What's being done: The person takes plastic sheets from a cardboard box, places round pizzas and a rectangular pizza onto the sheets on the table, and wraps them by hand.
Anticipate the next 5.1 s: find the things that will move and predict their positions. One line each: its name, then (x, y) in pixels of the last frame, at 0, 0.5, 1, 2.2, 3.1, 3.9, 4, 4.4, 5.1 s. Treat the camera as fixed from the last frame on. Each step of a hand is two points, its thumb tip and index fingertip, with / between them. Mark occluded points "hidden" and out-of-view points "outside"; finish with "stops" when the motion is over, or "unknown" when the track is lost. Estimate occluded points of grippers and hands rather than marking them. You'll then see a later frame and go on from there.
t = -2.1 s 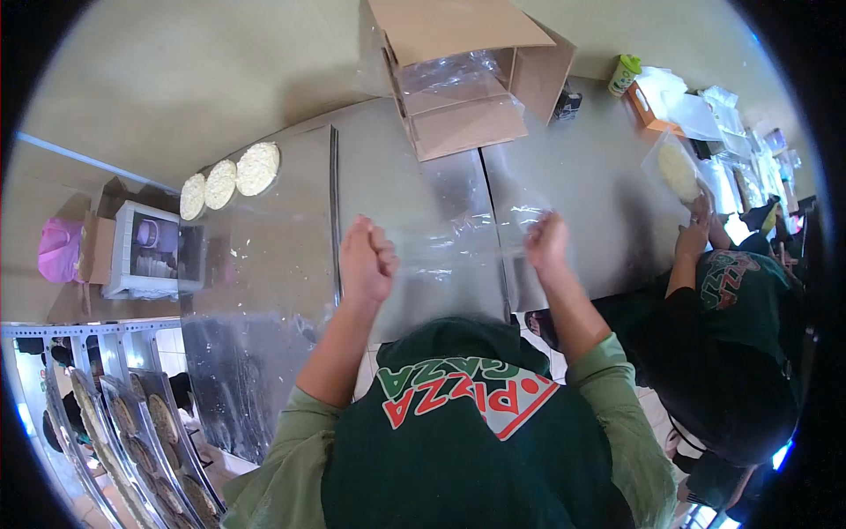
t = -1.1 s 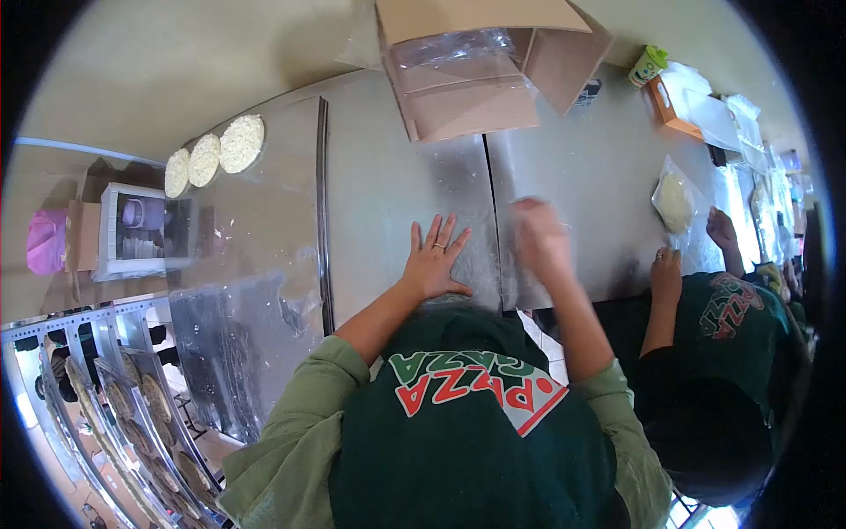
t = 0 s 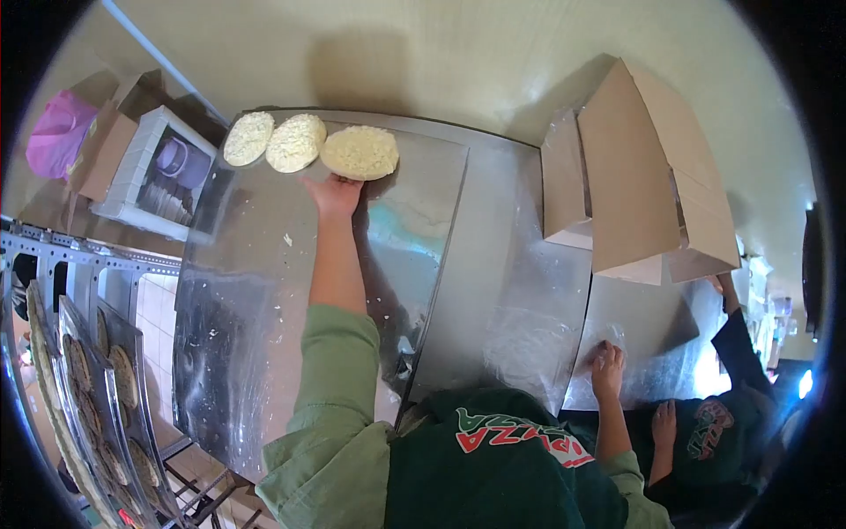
round cheese pizza: (360, 152) (474, 291) (576, 360) (585, 358) (567, 362) (584, 351) (605, 347) (658, 361) (701, 348)
clear plastic sheet: (549, 346) (547, 354) (547, 354) (557, 349) (557, 355) (577, 350) (601, 347) (658, 360) (701, 348)
clear plastic sheet: hidden hidden hidden hidden hidden hidden hidden (672, 236) (593, 373)
bunch of crumpled plastic sheets: (634, 194) (634, 194) (634, 194) (634, 194) (634, 194) (634, 194) (634, 194) (656, 221) (638, 230)
left hand: (294, 177)/(341, 158) (404, 269)/(443, 255) (556, 321)/(555, 330) (565, 377)/(581, 335) (579, 320)/(577, 304) (586, 346)/(576, 319) (652, 315)/(664, 282) (668, 242)/(662, 230) (568, 330)/(584, 315)
right hand: (598, 361)/(607, 342) (596, 372)/(604, 356) (604, 379)/(614, 365) (610, 387)/(621, 383) (545, 401)/(549, 387) (599, 349)/(600, 343) (632, 354)/(634, 350) (658, 352)/(677, 340) (674, 244)/(682, 228)

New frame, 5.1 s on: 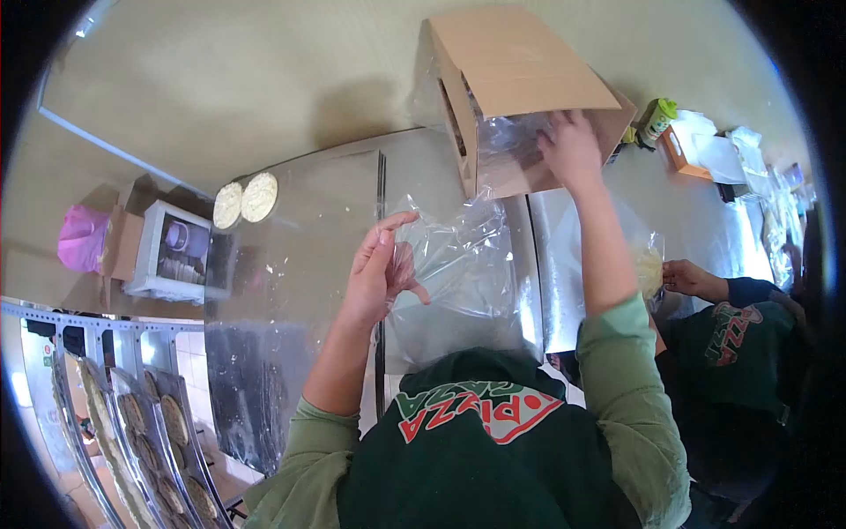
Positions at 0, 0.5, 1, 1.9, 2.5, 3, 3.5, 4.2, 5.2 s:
round cheese pizza: (259, 197) (259, 197) (259, 197) (259, 197) (259, 197) (259, 197) (259, 197) (259, 197) (363, 256)
clear plastic sheet: (456, 271) (476, 282) (486, 247) (506, 247) (508, 291) (529, 291) (527, 300) (527, 290) (527, 317)
left hand: (383, 232)/(413, 220) (431, 250)/(445, 243) (490, 303)/(478, 284) (507, 277)/(510, 282) (437, 269)/(444, 279) (503, 287)/(506, 269) (501, 341)/(508, 283) (233, 241)/(252, 234) (311, 272)/(344, 245)
right hand: (543, 129)/(548, 110) (615, 205)/(603, 210) (508, 276)/(503, 269) (541, 286)/(541, 280) (597, 268)/(595, 263) (590, 282)/(594, 267) (520, 312)/(514, 284) (568, 315)/(562, 282) (575, 331)/(590, 305)

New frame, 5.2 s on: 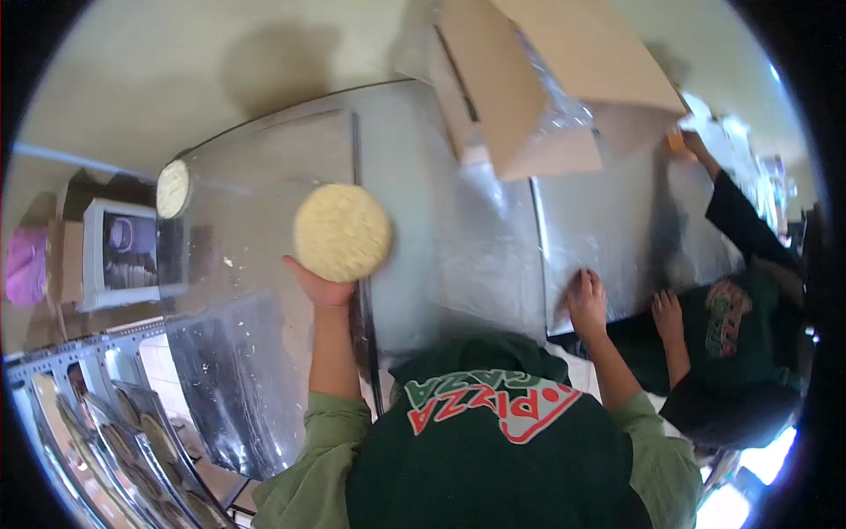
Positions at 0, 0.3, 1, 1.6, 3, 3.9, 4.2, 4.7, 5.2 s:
round cheese pizza: (342, 233) (524, 285) (538, 282) (538, 282) (533, 266) (550, 228) (598, 205) (628, 215) (628, 215)
clear plastic sheet: (509, 271) (509, 271) (484, 274) (523, 269) (523, 264) (544, 228) (591, 206) (628, 215) (628, 215)
clear plastic sheet: hidden hidden hidden hidden hidden hidden hidden (543, 180) (514, 170)
bunch of crumpled plastic sheets: (558, 106) (558, 106) (558, 106) (558, 106) (558, 106) (558, 106) (556, 100) (552, 154) (540, 159)
left hand: (282, 258)/(317, 221) (464, 249)/(521, 258) (440, 252)/(427, 236) (499, 296)/(479, 262) (543, 236)/(533, 235) (547, 228)/(540, 208) (545, 97)/(531, 84) (526, 175)/(514, 170) (483, 153)/(484, 147)
right hand: (571, 297)/(585, 270) (589, 298)/(592, 280) (454, 330)/(456, 316) (585, 296)/(603, 275) (525, 308)/(528, 301) (565, 213)/(571, 204) (606, 174)/(615, 164) (574, 137)/(573, 122) (558, 164)/(560, 93)

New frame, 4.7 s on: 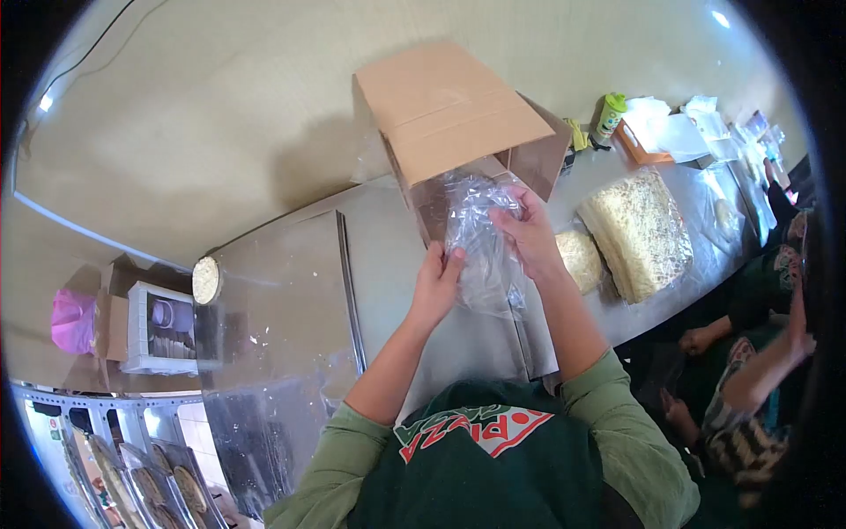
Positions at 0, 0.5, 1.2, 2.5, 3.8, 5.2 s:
clear plastic sheet: (478, 258) (442, 258) (434, 314) (381, 323) (478, 332) (516, 342)
bunch of crumpled plastic sheets: (482, 231) (466, 241) hidden (518, 186) (518, 186) hidden
left hand: (462, 256)/(455, 253) (410, 249)/(411, 243) (371, 306)/(380, 308) (416, 372)/(405, 355) (408, 333)/(414, 344) (368, 328)/(339, 287)
right hand: (494, 211)/(500, 194) (470, 246)/(465, 176) (456, 153)/(451, 133) (427, 323)/(412, 317) (535, 292)/(532, 291) (556, 330)/(547, 310)

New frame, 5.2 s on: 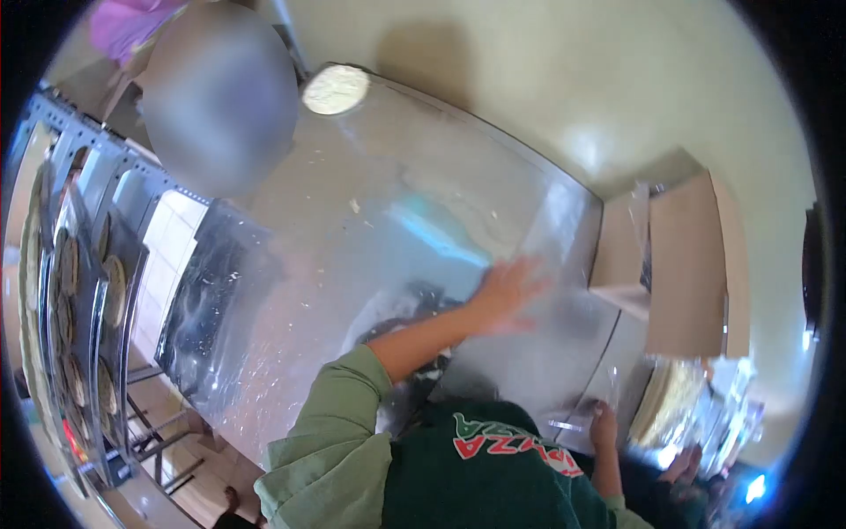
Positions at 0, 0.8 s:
clear plastic sheet: (562, 403) (575, 374)
left hand: (527, 327)/(549, 276) (326, 95)/(329, 102)

